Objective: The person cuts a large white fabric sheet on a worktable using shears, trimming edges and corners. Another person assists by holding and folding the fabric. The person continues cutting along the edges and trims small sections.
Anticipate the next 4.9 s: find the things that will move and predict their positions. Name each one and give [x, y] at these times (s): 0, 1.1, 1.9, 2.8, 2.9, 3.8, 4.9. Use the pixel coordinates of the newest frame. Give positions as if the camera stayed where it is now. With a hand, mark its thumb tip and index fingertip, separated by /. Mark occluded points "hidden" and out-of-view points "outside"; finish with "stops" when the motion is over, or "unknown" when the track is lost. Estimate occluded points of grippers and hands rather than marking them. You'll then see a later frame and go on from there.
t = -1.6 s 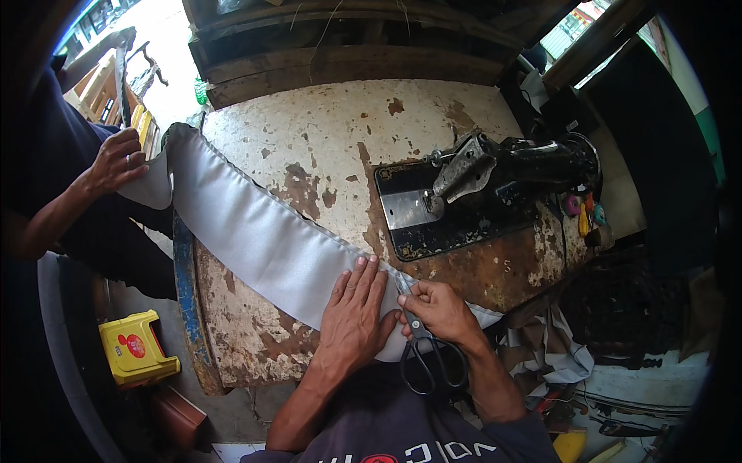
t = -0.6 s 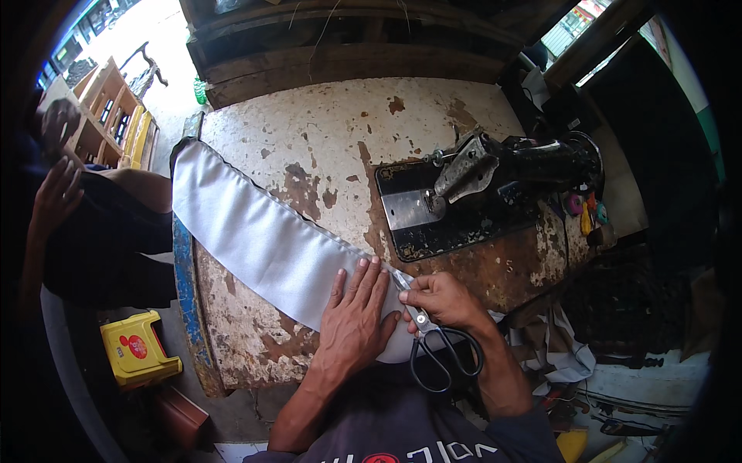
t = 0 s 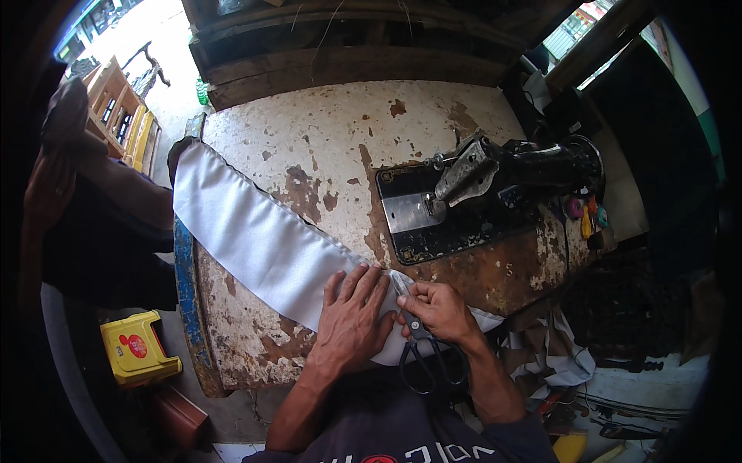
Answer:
left hand: [391, 314]/[384, 277] [376, 296]/[373, 286] [380, 301]/[377, 289] [380, 304]/[376, 295] stops
right hand: [398, 299]/[400, 309] [393, 308]/[393, 316] [401, 316]/[402, 324] [399, 317]/[399, 326] [399, 317]/[399, 326] [398, 312]/[398, 322] [403, 314]/[407, 326]

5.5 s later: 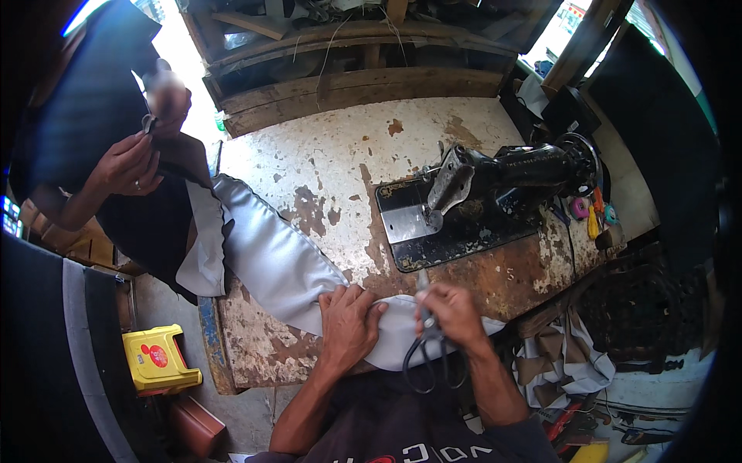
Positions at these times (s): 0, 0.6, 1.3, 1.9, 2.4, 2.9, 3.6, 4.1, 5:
large black-handled shears: [430, 332] [440, 355] [436, 354] [425, 353] [547, 338] [448, 350] [477, 359] [503, 284] [472, 284]
long white fabric strip with dark backing: [278, 263] [291, 261] [289, 261] [284, 265] [288, 271] [301, 283] [301, 283] [299, 276] [291, 287]
left hand: [383, 307]/[376, 303] [385, 317]/[394, 301] [387, 318]/[396, 300] [386, 318]/[397, 298] [369, 311]/[374, 294] [451, 360]/[436, 326] [465, 381]/[472, 349] [393, 312]/[392, 302] [367, 331]/[369, 336]
right hand: [422, 293]/[418, 302] [415, 325]/[416, 335] [414, 324]/[416, 333] [424, 313]/[418, 322] [555, 294]/[550, 298] [485, 308]/[473, 301] [482, 335]/[474, 325] [438, 262]/[442, 242] [376, 335]/[375, 332]

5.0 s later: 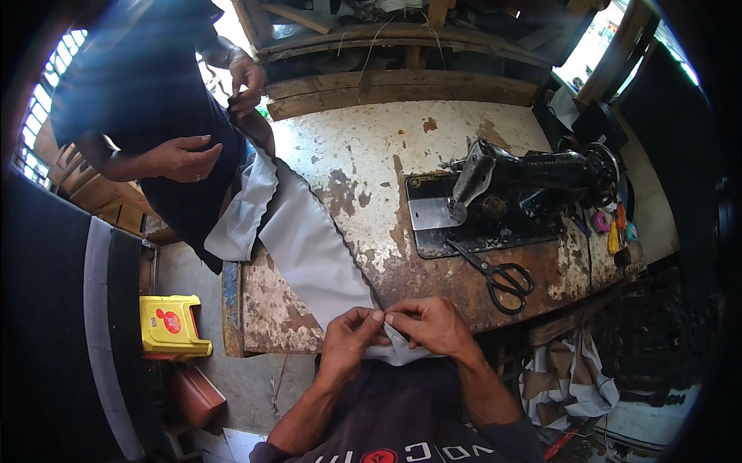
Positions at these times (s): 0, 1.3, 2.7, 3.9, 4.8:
long white fabric strip with dark backing: [315, 259] [303, 269] [324, 258] [312, 261] [295, 237]
left hand: [381, 311]/[383, 318] [368, 316]/[374, 324] [395, 310]/[394, 306] [387, 321]/[385, 307] [372, 300]/[368, 287]
right hand: [389, 315]/[388, 315] [439, 291]/[444, 279] [404, 319]/[407, 311] [395, 332]/[390, 336] [392, 336]/[384, 339]

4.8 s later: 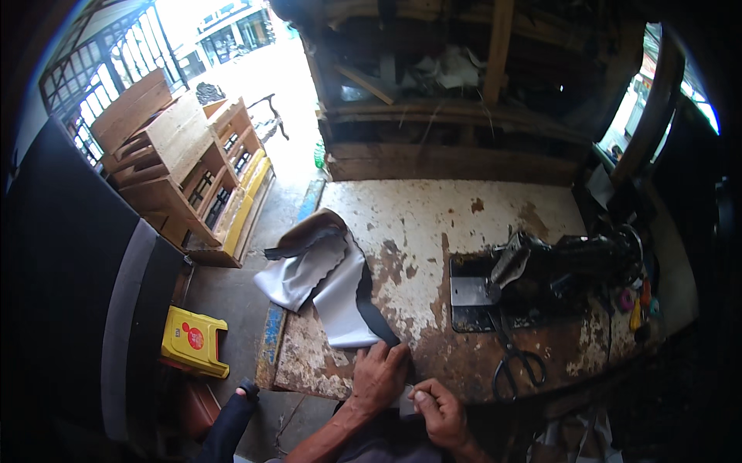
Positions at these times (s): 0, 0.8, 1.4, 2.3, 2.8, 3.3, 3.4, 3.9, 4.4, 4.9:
large black-handled shears: [510, 350] [510, 350] [510, 350] [510, 350] [510, 350] [510, 350] [510, 350] [514, 351] [550, 345] [487, 419]
long white fabric strip with dark backing: [344, 295] [349, 290] [358, 299] [361, 287] [358, 305] [385, 346] [390, 350] [392, 340] [375, 325] [378, 324]
left hand: [403, 362]/[402, 350] [397, 340]/[385, 312] [405, 363]/[406, 328] [402, 335]/[398, 302] [411, 293]/[384, 319] [403, 323]/[383, 314] [400, 320]/[381, 312] [400, 301]/[400, 282] [451, 383]/[463, 359] [452, 388]/[461, 358]
right hand: [416, 396]/[409, 397] [400, 369]/[421, 331] [427, 369]/[426, 373] [435, 379]/[453, 349] [428, 391]/[435, 396] [498, 412]/[497, 413] [502, 417]/[501, 419] [513, 365]/[522, 355] [550, 344]/[553, 339] [488, 380]/[483, 393]

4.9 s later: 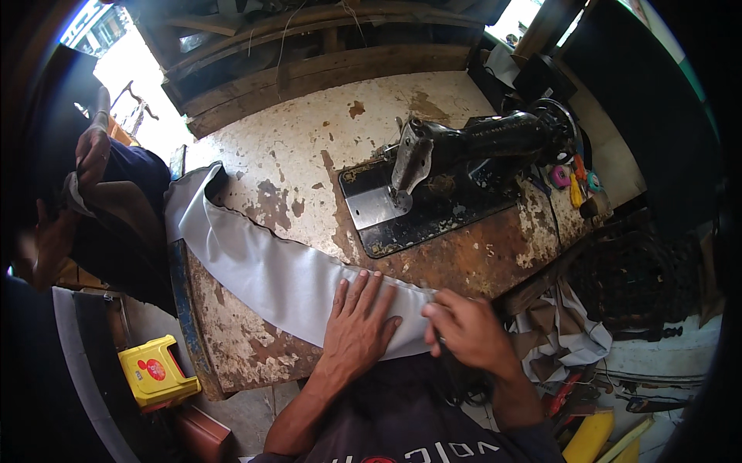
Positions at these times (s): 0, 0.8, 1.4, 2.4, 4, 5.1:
large black-handled shears: [450, 353] [440, 337] [438, 336] [439, 336] [424, 332] [416, 327]
long white fabric strip with dark backing: [288, 281] [287, 281] [287, 281] hidden [282, 282] [271, 273]
right hand: [433, 307]/[433, 320] [408, 304]/[414, 317] [408, 303]/[411, 315] [406, 303]/[410, 316] [411, 289]/[408, 299] [382, 297]/[386, 310]

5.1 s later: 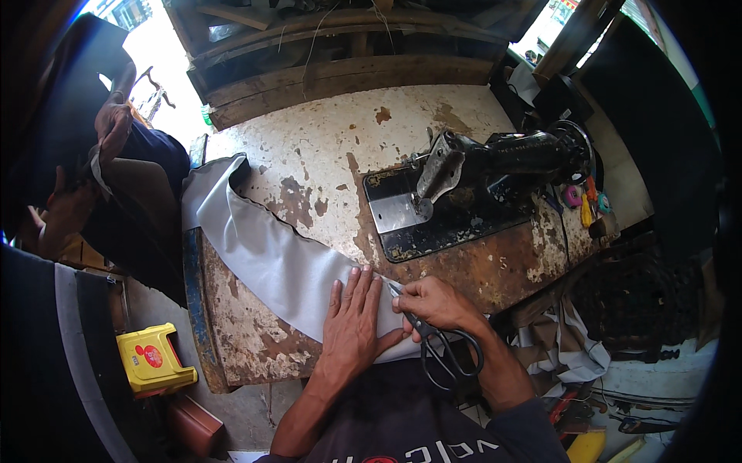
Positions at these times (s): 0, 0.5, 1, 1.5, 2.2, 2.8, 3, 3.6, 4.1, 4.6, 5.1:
large black-handled shears: [428, 332] [427, 332] [423, 333] [423, 316] [481, 244] stops
long white fabric strip with dark backing: [288, 270] [287, 271] [286, 271] [285, 270] [292, 272] [318, 292] [316, 289] [334, 301] [331, 296] [310, 256] [319, 277]
left hand: [403, 331]/[375, 279] [403, 332]/[377, 278] [403, 332]/[377, 278] [404, 332]/[378, 279] [406, 335]/[370, 275] [442, 336]/[448, 312] [440, 332]/[446, 313] [446, 334]/[446, 312] [450, 331]/[454, 313] [389, 260]/[361, 286] [428, 320]/[412, 299]
right hand: [397, 301]/[399, 314] [396, 299]/[398, 313] [396, 299]/[397, 314] [408, 270]/[405, 284] [438, 300]/[439, 281] [477, 258]/[483, 239] [463, 252]/[468, 231] [476, 323]/[480, 307] [489, 322]/[489, 322] [490, 349]/[505, 370] [450, 313]/[447, 290]

